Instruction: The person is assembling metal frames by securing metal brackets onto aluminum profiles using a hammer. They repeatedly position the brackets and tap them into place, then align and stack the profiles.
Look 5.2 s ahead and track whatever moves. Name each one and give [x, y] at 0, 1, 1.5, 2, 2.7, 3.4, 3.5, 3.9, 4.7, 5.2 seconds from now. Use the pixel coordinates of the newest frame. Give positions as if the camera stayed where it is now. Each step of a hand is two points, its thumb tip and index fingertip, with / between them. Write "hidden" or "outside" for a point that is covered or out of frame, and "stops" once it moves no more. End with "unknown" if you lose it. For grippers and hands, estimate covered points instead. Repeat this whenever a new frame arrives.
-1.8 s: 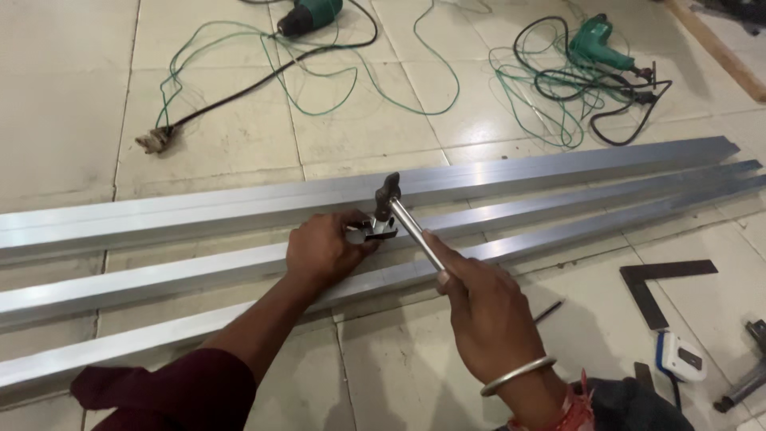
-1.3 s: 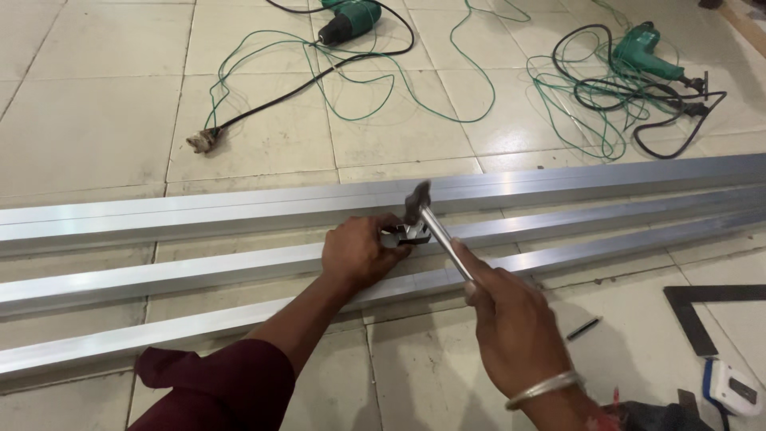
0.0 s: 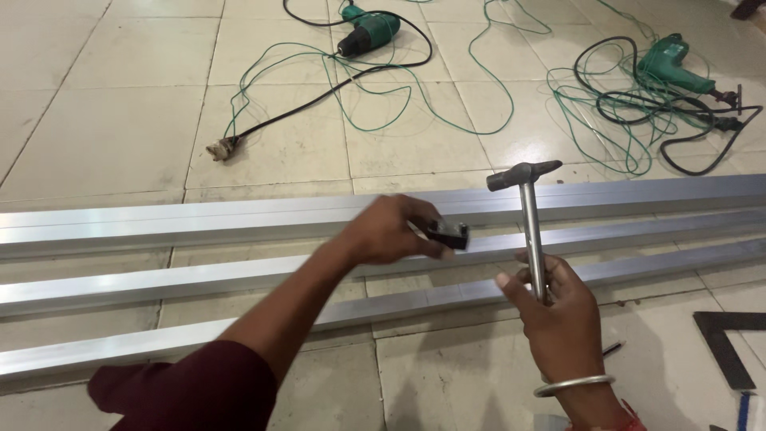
steel-handled hammer: [531, 227] [522, 223] [521, 224] [479, 199] [455, 200] [441, 209] [442, 208] [445, 210] [446, 210] [460, 199]
small black and silver bracket: [448, 235] [484, 268] [482, 265] [448, 244] [418, 245] [419, 250] stops
long aluminum profile: [425, 299] [425, 299] [436, 285] [430, 263] stops
long aluminum profile: [425, 259] [427, 226] stops
left hand: [448, 261]/[442, 235] [384, 237]/[393, 230] [412, 285]/[428, 270] [413, 285]/[420, 235] [410, 262]/[404, 246] [416, 268]/[408, 244] [418, 267]/[409, 246] stops
right hand: [501, 277]/[516, 257] [482, 282]/[512, 255] [480, 279]/[507, 253] [452, 254]/[470, 227] [441, 250]/[452, 222] [434, 254]/[442, 231] [435, 255]/[443, 231] [439, 254]/[447, 230] [438, 254]/[447, 231] [451, 235]/[459, 226]

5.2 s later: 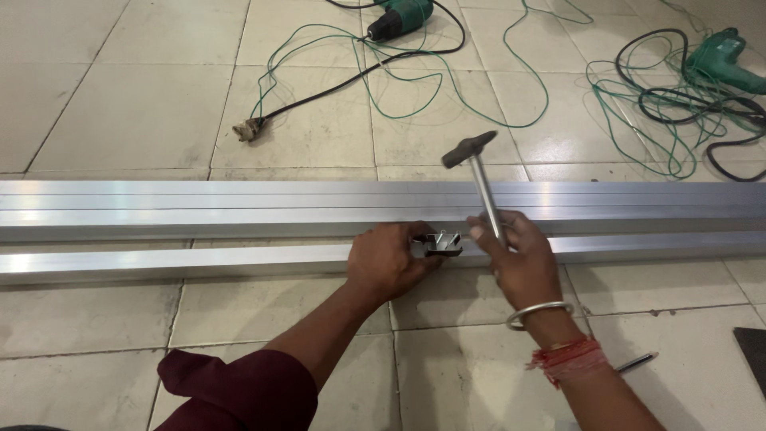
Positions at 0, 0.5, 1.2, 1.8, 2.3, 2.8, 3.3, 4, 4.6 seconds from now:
steel-handled hammer: [485, 194] [518, 204] [576, 222] [521, 250] [492, 258] [510, 243] [546, 239] [563, 233] [569, 227]
small black and silver bracket: [443, 244] [442, 245] [437, 245] [440, 246] [438, 246] [442, 245] [443, 245] [445, 207] [500, 280]
left hand: [443, 262]/[431, 239] [439, 262]/[427, 239] [435, 263]/[424, 238] [438, 263]/[428, 239] [436, 265]/[427, 238] [440, 264]/[428, 240] [440, 263]/[429, 238] [454, 228]/[441, 213] [492, 308]/[486, 279]
right hand: [473, 231]/[481, 222] [518, 221]/[506, 215] [581, 259]/[560, 230] [546, 305]/[543, 281] [527, 318]/[521, 280] [550, 320]/[542, 274] [568, 323]/[567, 275] [562, 277]/[541, 296] [511, 298]/[537, 281]

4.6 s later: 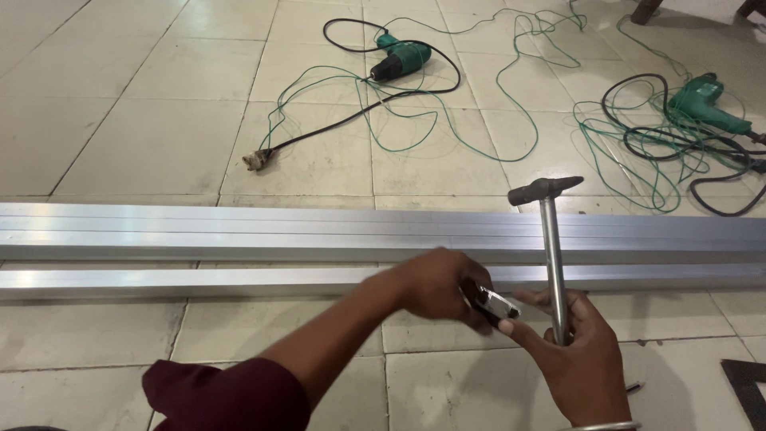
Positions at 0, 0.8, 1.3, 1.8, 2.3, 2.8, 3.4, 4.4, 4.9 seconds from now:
steel-handled hammer: [554, 254] [456, 375] [475, 404] stops
small black and silver bracket: [491, 304] [374, 385] stops
long aluminum profile: [389, 280] [389, 280] [389, 280] [389, 280] [418, 279] [416, 279] [419, 290] [421, 281] [422, 276]
long aluminum profile: [437, 243] [437, 243] [437, 243] [414, 249] [416, 257] [414, 257] [417, 307] [420, 297] [422, 293]
left hand: [483, 332]/[478, 304] [353, 385]/[350, 355] [356, 304]/[348, 237] [343, 289]/[354, 245] [350, 299]/[346, 249] [352, 297]/[355, 250] [352, 315]/[351, 274] [370, 297]/[345, 283] [364, 290]/[355, 261]
right hand: [502, 322]/[528, 306] [503, 393]/[502, 376] [522, 415]/[515, 382] [469, 302]/[474, 236] [475, 297]/[480, 243] [477, 298]/[482, 240] [481, 315]/[484, 271] [478, 309]/[463, 265] [467, 309]/[464, 263]

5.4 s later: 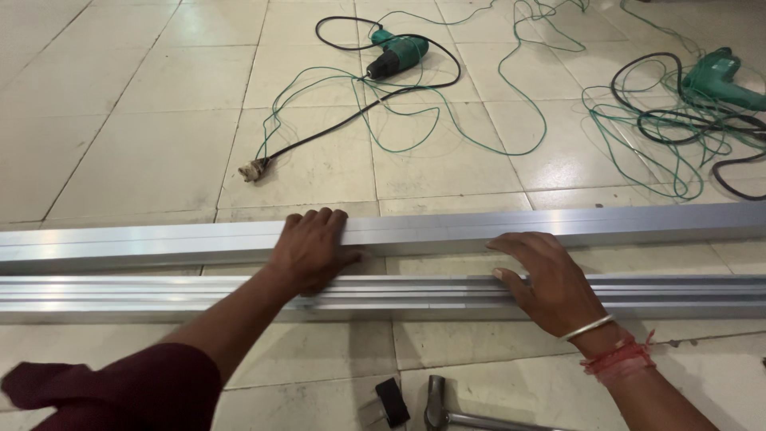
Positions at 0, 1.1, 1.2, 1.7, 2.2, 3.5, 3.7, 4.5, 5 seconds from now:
small black and silver bracket: [390, 403] [390, 403] [390, 403] [390, 403] [390, 403] [471, 285] [475, 280] [448, 304] [451, 305]
long aluminum profile: [431, 303] [431, 303] [431, 303] [431, 303] [431, 303] [431, 303] [432, 299] [442, 317] [453, 318]
long aluminum profile: [431, 235] [442, 212] [443, 217] [433, 217] [428, 235] [437, 237] stops
long aluminum profile: [431, 220] [441, 235] [443, 240] [433, 236] [427, 251] [437, 253] stops
left hand: [364, 254]/[336, 224] [393, 197]/[353, 231] [398, 210]/[361, 226] [345, 252]/[362, 208] [340, 263]/[343, 236] [398, 322]/[403, 287] [391, 306]/[385, 301] [432, 327]/[428, 294] [445, 328]/[438, 293]
right hand: [497, 272]/[493, 244] [511, 252]/[507, 199] [520, 240]/[513, 198] [511, 256]/[497, 203] [490, 263]/[475, 226] [475, 302]/[482, 277] [479, 295]/[481, 266] [458, 318]/[462, 286] [484, 330]/[486, 280]

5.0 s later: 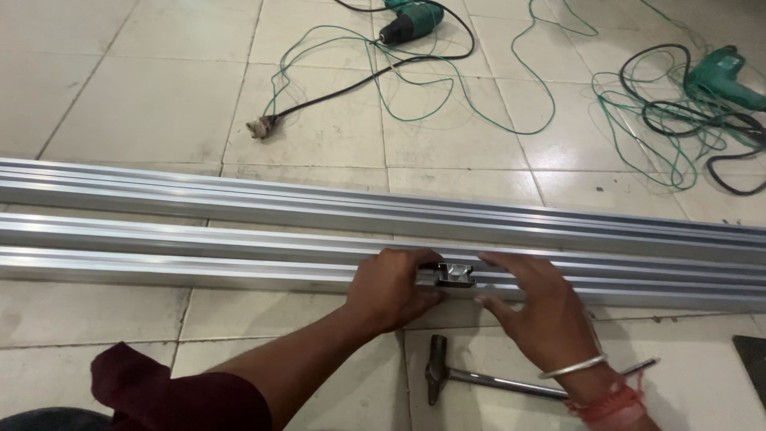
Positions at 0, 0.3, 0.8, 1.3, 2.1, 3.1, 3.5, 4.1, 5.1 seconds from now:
steel-handled hammer: [493, 382] [493, 382] [493, 382] [493, 382] [493, 382] [489, 382] [520, 310] [548, 251] [522, 258]
small black and silver bracket: [455, 274] [455, 274] [449, 269] [445, 251] [454, 253] stops
long aluminum profile: [452, 289] [457, 289] [451, 281] [447, 263] [465, 267] stops
left hand: [443, 298]/[437, 265] [440, 296]/[435, 270] [427, 292]/[427, 264] [423, 276]/[425, 247] [444, 272]/[439, 242] [454, 271]/[441, 246] stops
right hand: [481, 301]/[487, 254] [484, 301]/[486, 256] [494, 291]/[497, 260] [487, 276]/[490, 250] [484, 340]/[497, 317] [492, 406]/[495, 381] [531, 315]/[521, 312] [561, 265]/[549, 264] [537, 283]/[530, 263]

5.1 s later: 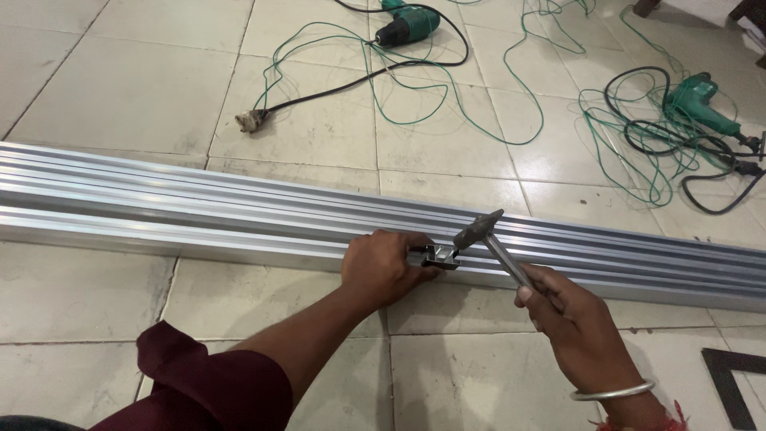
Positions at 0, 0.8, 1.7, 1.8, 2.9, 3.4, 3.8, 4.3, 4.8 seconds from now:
steel-handled hammer: [510, 266] [509, 266] [496, 264] [493, 263] [531, 243] [514, 245] [504, 249] [509, 246] [488, 264]
small black and silver bracket: [440, 256] [440, 256] [436, 256] [434, 257] [434, 257] [433, 273] [433, 266] [421, 231] [411, 243]
long aluminum profile: [452, 272] [452, 272] [452, 272] [452, 272] [452, 272] [455, 288] [453, 292] [440, 292] [437, 295]
left hand: [440, 273]/[428, 248] [443, 275]/[431, 249] [433, 272]/[420, 248] [434, 272]/[421, 247] [431, 274]/[420, 252] [430, 292]/[417, 275] [435, 289]/[417, 271] [419, 244]/[413, 224] [399, 250]/[406, 229]
right hand: [522, 291]/[516, 271] [519, 289]/[515, 274] [514, 289]/[500, 248] [511, 291]/[498, 250] [533, 273]/[539, 238] [507, 262]/[509, 262] [494, 265]/[499, 262] [496, 260]/[500, 261] [480, 307]/[492, 284]

